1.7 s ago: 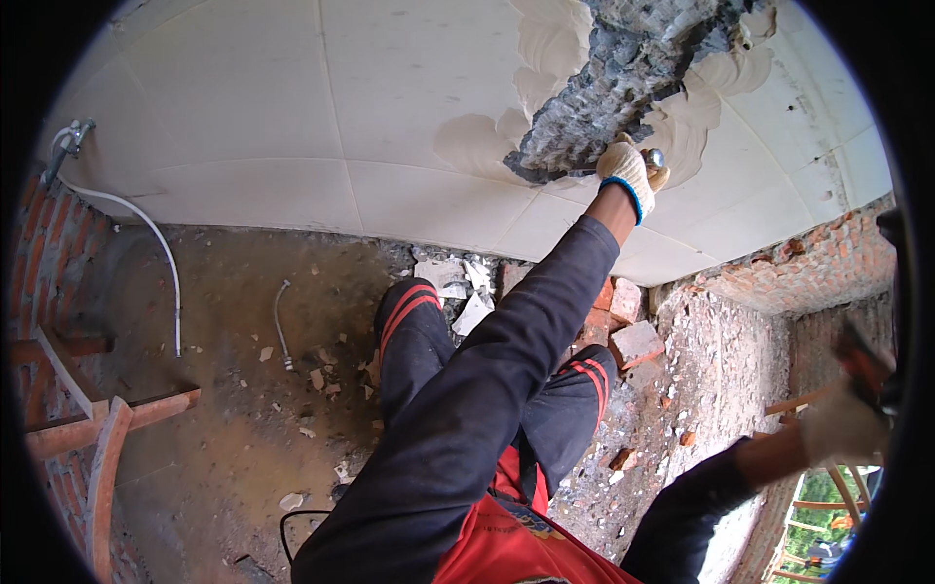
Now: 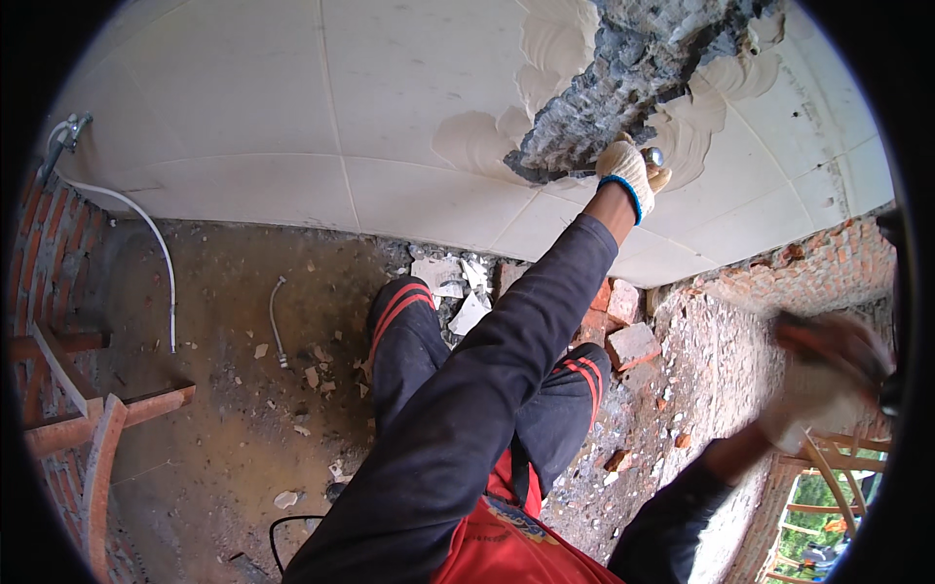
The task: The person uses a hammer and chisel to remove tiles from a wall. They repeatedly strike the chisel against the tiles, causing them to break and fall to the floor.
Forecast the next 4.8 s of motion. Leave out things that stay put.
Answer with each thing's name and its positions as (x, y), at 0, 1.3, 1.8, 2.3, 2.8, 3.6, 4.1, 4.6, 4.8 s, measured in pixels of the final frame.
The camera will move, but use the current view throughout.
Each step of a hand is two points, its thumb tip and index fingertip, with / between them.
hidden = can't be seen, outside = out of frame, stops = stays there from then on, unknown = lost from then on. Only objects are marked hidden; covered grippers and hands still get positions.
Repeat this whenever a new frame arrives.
sledge hammer with orange and black handle: (855, 358) hidden (701, 279) (784, 318) (862, 370) (855, 332) (694, 238) hidden (704, 245)
left hand: (620, 140)/(639, 149) (613, 141)/(621, 141) (614, 134)/(629, 138) (610, 131)/(619, 134) (617, 128)/(632, 140) (614, 136)/(638, 147) (618, 129)/(636, 130) (620, 141)/(641, 147) (617, 134)/(637, 137)

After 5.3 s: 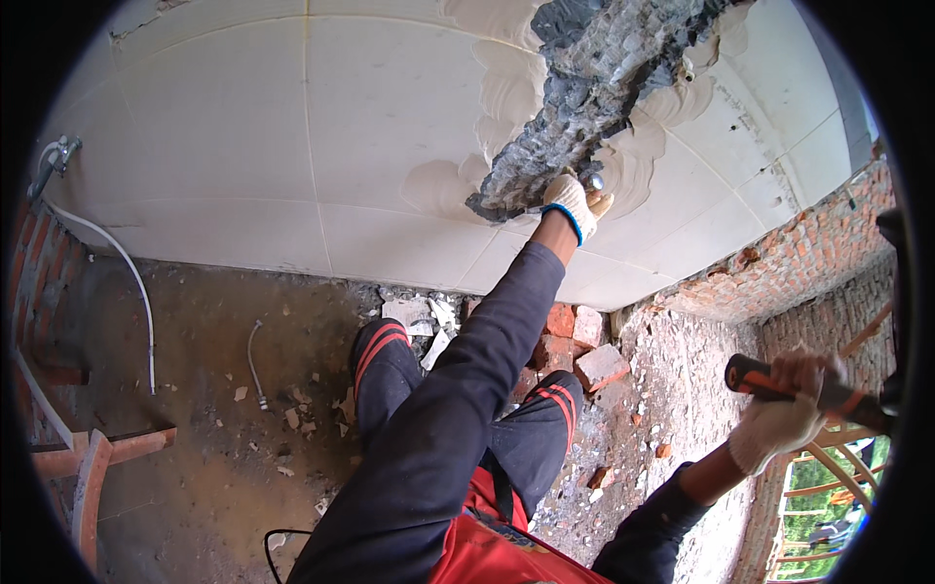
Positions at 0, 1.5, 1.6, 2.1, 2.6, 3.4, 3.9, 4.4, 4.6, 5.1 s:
sledge hammer with orange and black handle: (847, 403) (667, 285) (635, 247) (747, 284) (807, 308) (843, 333) (774, 284) (633, 249) (700, 260) (637, 392)
steel chisel: (581, 185) (586, 189) (582, 191) (580, 190) (580, 190) (582, 190) (582, 184) (574, 177) (570, 169) (557, 215)
left hand: (563, 170)/(579, 173) (568, 174)/(589, 179) (565, 173)/(589, 177) (557, 174)/(582, 176) (574, 176)/(588, 182) (572, 182)/(579, 184) (571, 180)/(577, 183) (561, 174)/(570, 175) (555, 167)/(569, 169) (537, 207)/(548, 218)
right hand: (802, 361)/(820, 351) (614, 300)/(618, 293) (605, 292)/(607, 289) (668, 308)/(674, 290) (738, 321)/(748, 303) (830, 319)/(838, 300) (731, 331)/(739, 317) (618, 305)/(618, 304) (667, 315)/(670, 303) (607, 432)/(612, 428)

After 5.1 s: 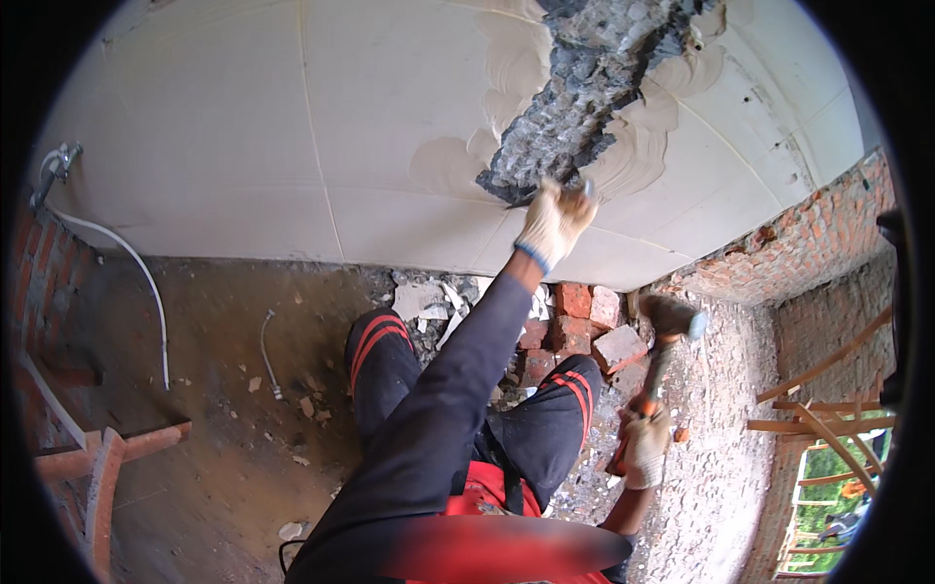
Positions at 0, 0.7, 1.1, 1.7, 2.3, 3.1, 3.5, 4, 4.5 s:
sledge hammer with orange and black handle: (656, 374) (560, 422) (564, 426) (569, 420) (666, 393) (787, 442) (615, 283) (670, 380) (564, 427)
steel chisel: (570, 191) (437, 373) (486, 322) (556, 231) (568, 211) (580, 196) (568, 195) (557, 238) (535, 236)
left hand: (549, 184)/(561, 195) (438, 353)/(441, 358) (494, 312)/(498, 319) (558, 205)/(567, 215) (561, 182)/(564, 196) (572, 177)/(573, 184) (569, 169)/(574, 174) (555, 209)/(560, 222) (537, 212)/(545, 228)
right hand: (626, 416)/(631, 411) (552, 461)/(555, 460) (552, 465)/(554, 462) (557, 462)/(556, 458) (620, 417)/(625, 414) (769, 378)/(756, 404) (595, 334)/(595, 330) (627, 409)/(636, 399) (544, 469)/(546, 467)

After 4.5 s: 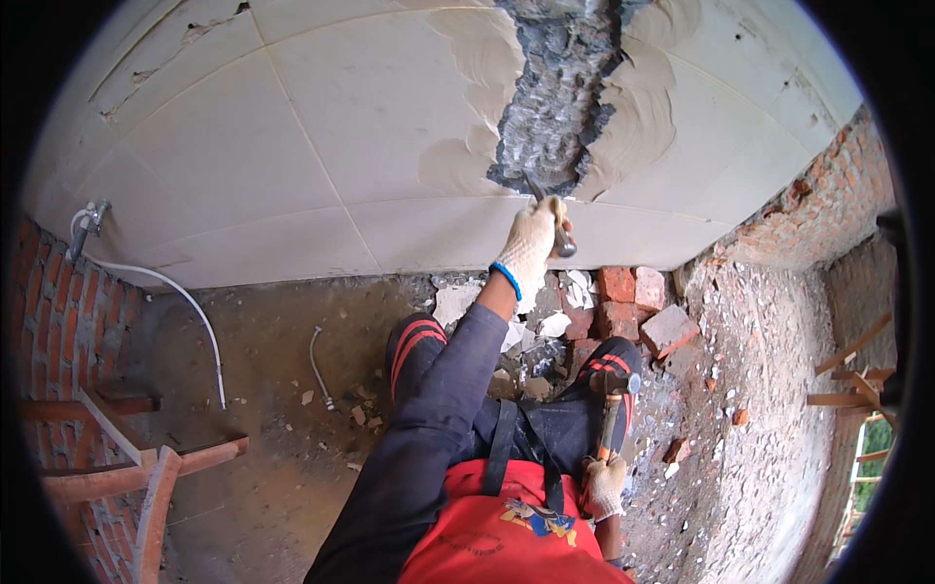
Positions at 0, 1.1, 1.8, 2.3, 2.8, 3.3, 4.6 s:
sledge hammer with orange and black handle: (611, 419) (630, 333) (600, 282) (797, 443) (721, 287) (604, 269) (882, 384)
steel chisel: (555, 223) (564, 214) (564, 191) (570, 186) (571, 186) (561, 184) (570, 186)
left hand: (553, 198)/(564, 213) (556, 185)/(559, 191) (563, 168)/(562, 176) (559, 166)/(558, 167) (559, 163)/(562, 167) (554, 162)/(557, 165) (560, 169)/(561, 170)
right hand: (591, 464)/(593, 461) (585, 344)/(590, 339) (584, 325)/(586, 326) (753, 381)/(759, 385) (673, 344)/(676, 335) (603, 312)/(605, 307) (833, 346)/(833, 343)

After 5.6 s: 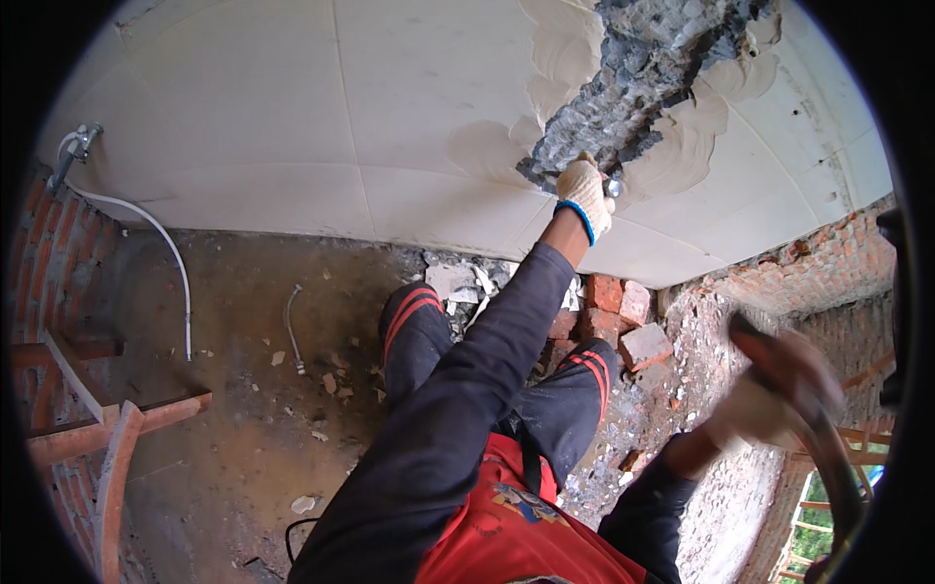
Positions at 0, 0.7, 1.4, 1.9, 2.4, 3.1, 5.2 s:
sledge hammer with orange and black handle: (818, 438) (859, 463) (864, 440) (674, 268) (763, 319) (876, 420) (674, 251)
steel chisel: (600, 181) (594, 170) (598, 179) (600, 172) (601, 170) (598, 157) (592, 154)
left hand: (591, 169)/(593, 172) (580, 148)/(587, 155) (585, 156)/(593, 158) (596, 155)/(600, 152) (593, 153)/(603, 149) (605, 160)/(598, 152) (602, 155)/(594, 141)
right hand: (783, 381)/(795, 362) (864, 447)/(864, 441) (867, 453)/(860, 431) (652, 327)/(654, 315) unknown

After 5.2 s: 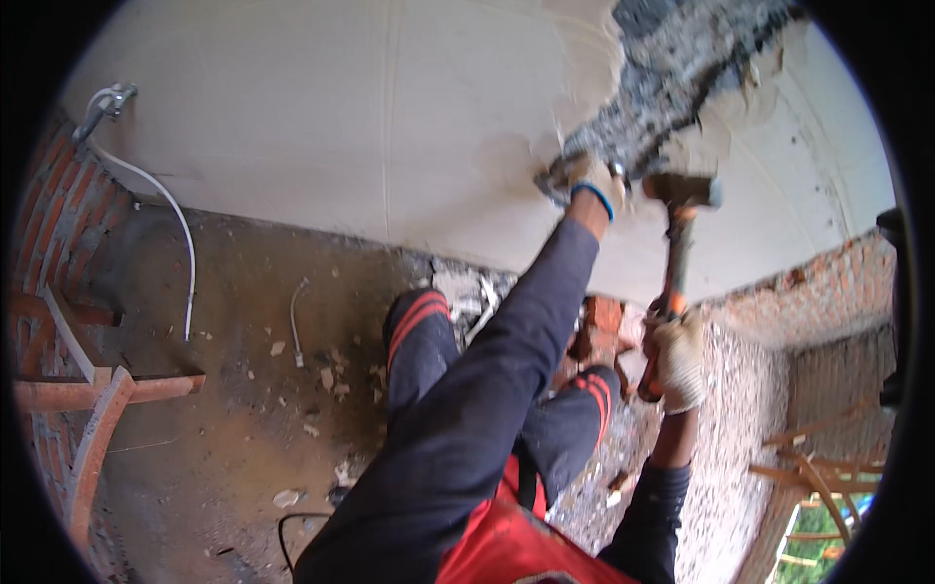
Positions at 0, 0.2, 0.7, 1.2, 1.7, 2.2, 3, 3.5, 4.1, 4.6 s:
sledge hammer with orange and black handle: (676, 266) (839, 343) (670, 250) (846, 343) (660, 289) (748, 267) (672, 233) (733, 244) (705, 275) (649, 249)
left hand: (613, 177)/(607, 163) (620, 183)/(613, 173) (622, 186)/(614, 176) (623, 188)/(613, 179) (620, 182)/(612, 175) (614, 181)/(609, 176) (613, 191)/(605, 184) (604, 185)/(596, 179) (584, 161)/(591, 162) (593, 169)/(602, 167)
right hand: (665, 322)/(664, 316) (812, 350)/(813, 332) (655, 310)/(655, 309) (797, 319)/(812, 304) (644, 351)/(643, 337) (692, 292)/(697, 277) (656, 289)/(652, 280) (681, 293)/(682, 278) (668, 335)/(674, 316) (640, 304)/(634, 299)

